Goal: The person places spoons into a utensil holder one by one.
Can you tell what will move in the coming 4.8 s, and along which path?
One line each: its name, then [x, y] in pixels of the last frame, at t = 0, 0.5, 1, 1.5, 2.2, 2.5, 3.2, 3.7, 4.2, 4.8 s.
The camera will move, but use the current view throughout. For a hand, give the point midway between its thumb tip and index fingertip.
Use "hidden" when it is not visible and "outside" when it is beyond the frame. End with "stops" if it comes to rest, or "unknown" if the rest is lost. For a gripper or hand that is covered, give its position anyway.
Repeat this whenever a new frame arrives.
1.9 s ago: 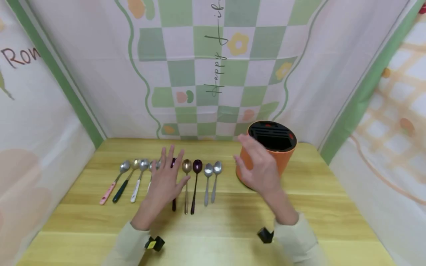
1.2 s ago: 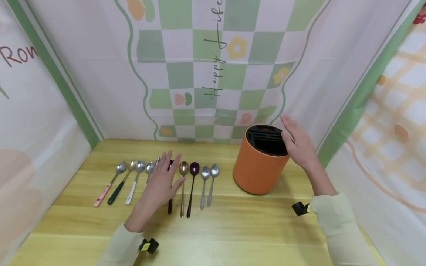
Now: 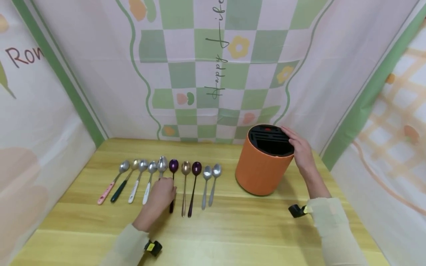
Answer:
long purple spoon: [172, 186] [172, 186] [173, 185] [178, 175] [188, 166] [196, 163] [208, 154] [220, 146] [237, 137] [252, 127]
left hand: [183, 190] [181, 190] [182, 190] [186, 182] [199, 174] [207, 171] [219, 162] [230, 155] [247, 145] [263, 137]

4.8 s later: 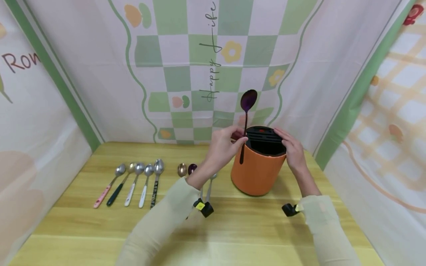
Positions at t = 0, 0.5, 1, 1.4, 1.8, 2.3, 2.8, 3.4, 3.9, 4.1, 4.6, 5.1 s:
long purple spoon: [245, 127] [262, 118] [273, 116] [275, 120] [275, 125] [273, 128] [270, 132] hidden hidden hidden hidden hidden
left hand: [256, 137] [272, 129] [283, 125] [285, 125] [285, 129] [283, 130] [281, 132] [267, 128] [251, 130] [244, 132] [226, 142] [214, 155]

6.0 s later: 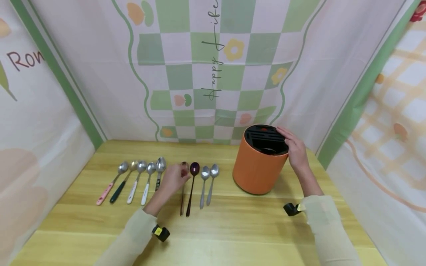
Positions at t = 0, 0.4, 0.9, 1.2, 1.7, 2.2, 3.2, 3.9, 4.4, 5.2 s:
long rose-gold spoon: [182, 189] [182, 189] [183, 188] [182, 188] [182, 187] [182, 183] [189, 174] [198, 168] [206, 158] [227, 134]
left hand: [198, 177] [194, 184] [194, 187] [192, 188] [192, 189] [190, 183] [201, 174] [210, 169] [218, 159] [238, 136]

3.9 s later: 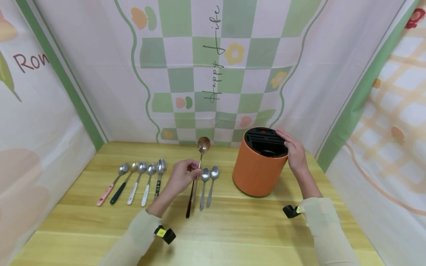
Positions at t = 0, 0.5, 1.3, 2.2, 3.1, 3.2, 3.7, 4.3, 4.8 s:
long rose-gold spoon: [198, 169] [207, 159] [227, 135] [253, 116] [279, 123] [279, 125] [277, 132] [274, 135] [286, 145]
left hand: [210, 170] [218, 161] [238, 138] [264, 120] [291, 125] [292, 127] [287, 135] [284, 137] [268, 133]

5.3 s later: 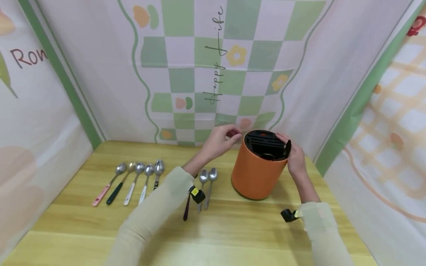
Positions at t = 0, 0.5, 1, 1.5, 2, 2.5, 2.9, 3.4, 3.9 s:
long dark purple spoon: [187, 208] [187, 208] [187, 208] [187, 208] [187, 208] [192, 195] [191, 197] [190, 197] [186, 194]
left hand: [250, 135] [231, 146] [218, 161] [206, 175] [200, 190] [199, 192] [200, 193] [198, 192] [199, 188]

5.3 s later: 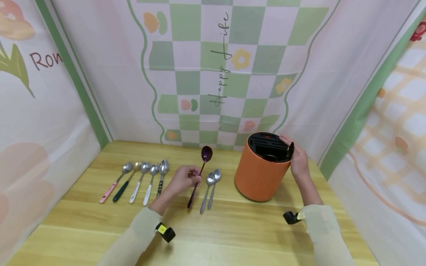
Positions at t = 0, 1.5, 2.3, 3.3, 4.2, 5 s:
long dark purple spoon: [198, 177] [223, 150] [248, 130] [279, 125] [285, 136] hidden
left hand: [210, 178] [233, 154] [257, 134] [290, 125] [295, 139] [293, 142]

